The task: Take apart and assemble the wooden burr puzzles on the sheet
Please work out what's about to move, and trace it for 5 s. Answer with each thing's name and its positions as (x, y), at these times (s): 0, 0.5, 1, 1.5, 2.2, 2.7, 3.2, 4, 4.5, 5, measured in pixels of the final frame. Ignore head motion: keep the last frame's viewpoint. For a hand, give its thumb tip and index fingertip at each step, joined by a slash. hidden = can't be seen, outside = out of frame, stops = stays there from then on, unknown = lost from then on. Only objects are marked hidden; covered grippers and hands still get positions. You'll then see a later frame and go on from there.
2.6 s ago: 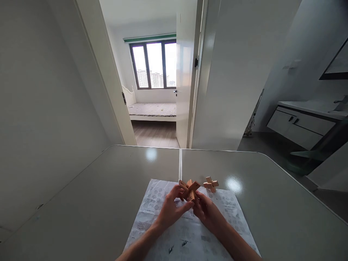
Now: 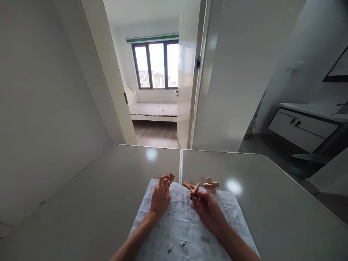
reddish-brown notched wooden slat: (170, 180) (171, 184) (171, 184) (172, 186) (172, 188) (168, 188) stops
reddish-brown notched wooden slat: (189, 186) (189, 187) (188, 187) (188, 187) (188, 187) (185, 189) (184, 191) (181, 201) (182, 204) (181, 204)
reddish-brown wooden slat with oval slot: (195, 191) (195, 191) (195, 191) (195, 191) (195, 191) (193, 193) (191, 195) (184, 204) (184, 206) (185, 207)
left hand: (168, 183)/(170, 179) (168, 185)/(172, 182) (169, 184)/(172, 182) (170, 185)/(173, 184) (169, 184)/(172, 183) (179, 189)/(182, 185) (180, 195)/(187, 185) (184, 203)/(185, 204) stops
right hand: (198, 191)/(199, 194) (198, 192)/(198, 194) (197, 192)/(197, 194) (197, 192)/(198, 194) (197, 192)/(199, 196) (195, 194)/(195, 198) (194, 193)/(194, 206) (188, 202)/(185, 201) (187, 209)/(182, 194) (187, 208)/(183, 195)

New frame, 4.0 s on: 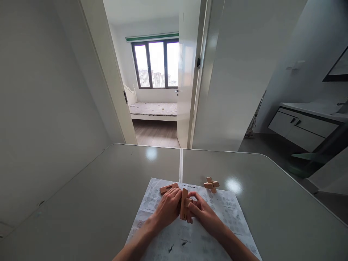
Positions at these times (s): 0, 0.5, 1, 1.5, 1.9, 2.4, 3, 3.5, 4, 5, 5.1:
reddish-brown notched wooden slat: (181, 201) (182, 204) (182, 204) (183, 202) (183, 203) (184, 202) (185, 202) (184, 200) (180, 189) stops
reddish-brown wooden slat with oval slot: (184, 204) (184, 206) (185, 207) (187, 205) (187, 205) (188, 204) (190, 204) (191, 204) (186, 209) stops
left hand: (184, 202)/(185, 203) (186, 205)/(185, 203) (185, 204)/(186, 204) (183, 203)/(185, 204) (183, 204)/(184, 205) (182, 203)/(186, 203) (181, 203)/(186, 204) (179, 201)/(185, 199) (183, 196)/(183, 188) (179, 194)/(181, 186) (178, 194)/(181, 186)
right hand: (189, 201)/(185, 200) (187, 208)/(183, 193) (187, 208)/(183, 195) (190, 199)/(185, 193) (191, 200)/(185, 193) (190, 199)/(186, 192) (192, 197)/(187, 191) (193, 196)/(188, 191) (191, 195)/(189, 202) (192, 193)/(191, 194) (192, 194)/(191, 193)

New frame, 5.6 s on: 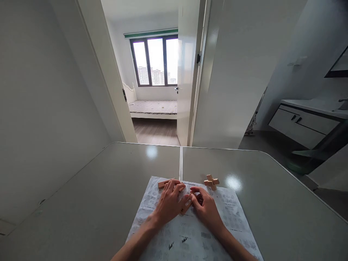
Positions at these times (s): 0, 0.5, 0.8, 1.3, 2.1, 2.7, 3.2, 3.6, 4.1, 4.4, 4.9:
reddish-brown notched wooden slat: (179, 187) hidden hidden hidden (166, 185) stops
reddish-brown wooden slat with oval slot: (186, 204) (184, 198) (184, 196) (178, 193) (170, 189) stops
left hand: (185, 195)/(186, 188) (187, 199)/(189, 195) (186, 198)/(186, 193) (175, 189)/(182, 187) (188, 206)/(194, 203) stops
right hand: (191, 194)/(189, 191) (191, 196)/(188, 191) (192, 197)/(188, 190) (191, 197)/(188, 192) (191, 199)/(187, 199) stops

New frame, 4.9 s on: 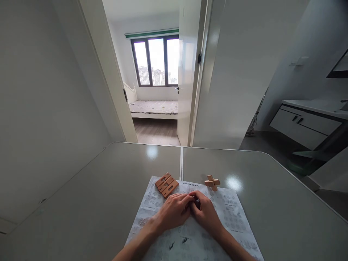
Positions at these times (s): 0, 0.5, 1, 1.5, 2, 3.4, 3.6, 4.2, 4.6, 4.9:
pale wooden cross burr puzzle: (213, 183) (213, 183) (213, 183) (213, 183) (213, 181) (200, 184) (193, 191) (184, 188) (186, 191) (187, 194)
left hand: (189, 207)/(193, 205) (189, 207)/(194, 205) (189, 206)/(197, 202) (188, 207)/(196, 195) (188, 207)/(195, 197) (189, 192)/(188, 190) (190, 196)/(193, 187) (188, 201)/(186, 180) (188, 204)/(188, 184) (187, 209)/(190, 186)
right hand: (191, 200)/(187, 201) (191, 200)/(188, 201) (192, 200)/(197, 186) (195, 195)/(205, 184) (199, 191)/(209, 182) (197, 193)/(202, 200) (190, 204)/(197, 212) (191, 195)/(187, 191) (190, 198)/(187, 208) (190, 199)/(185, 209)

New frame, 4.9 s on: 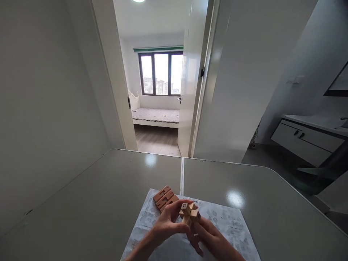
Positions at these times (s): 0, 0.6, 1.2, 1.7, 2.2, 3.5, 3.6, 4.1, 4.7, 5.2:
left hand: (190, 233)/(193, 204) (194, 240)/(193, 205) (202, 238)/(193, 206) (202, 235)/(193, 206) (199, 230)/(195, 207) (189, 223)/(188, 212) (190, 222)/(189, 212) (189, 222)/(189, 209) (191, 223)/(190, 202) (197, 231)/(192, 210)
right hand: (194, 221)/(187, 232) (191, 221)/(198, 238) (191, 219)/(186, 212) (191, 221)/(188, 216) (193, 217)/(194, 216) (195, 212)/(192, 212) (195, 212)/(192, 212) (196, 212)/(193, 211) (194, 212)/(195, 214) (194, 214)/(194, 217)

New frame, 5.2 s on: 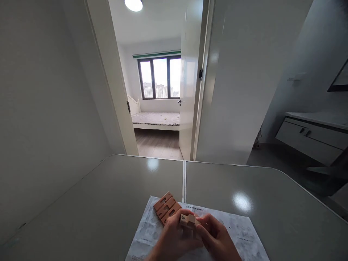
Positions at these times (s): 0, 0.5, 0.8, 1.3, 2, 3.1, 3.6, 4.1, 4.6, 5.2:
pale wooden cross burr puzzle: (189, 222) (188, 222) (187, 221) (187, 221) (186, 221) (189, 221) (191, 224) (195, 223) (196, 227) (200, 235)
left hand: (203, 246)/(197, 220) (200, 230)/(197, 220) (197, 221)/(196, 222) (197, 221)/(198, 221) (193, 216)/(194, 215) (190, 214)/(193, 209) (194, 220)/(197, 211) (206, 247)/(201, 215) (204, 256)/(202, 221) outside/(206, 224)
right hand: (198, 225)/(199, 229) (197, 226)/(194, 224) (195, 225)/(194, 226) (194, 227)/(193, 224) (193, 232)/(194, 228) (194, 232)/(194, 237) (197, 226)/(194, 239) (203, 219)/(199, 234) (204, 224)/(197, 240) (209, 222)/(221, 250)

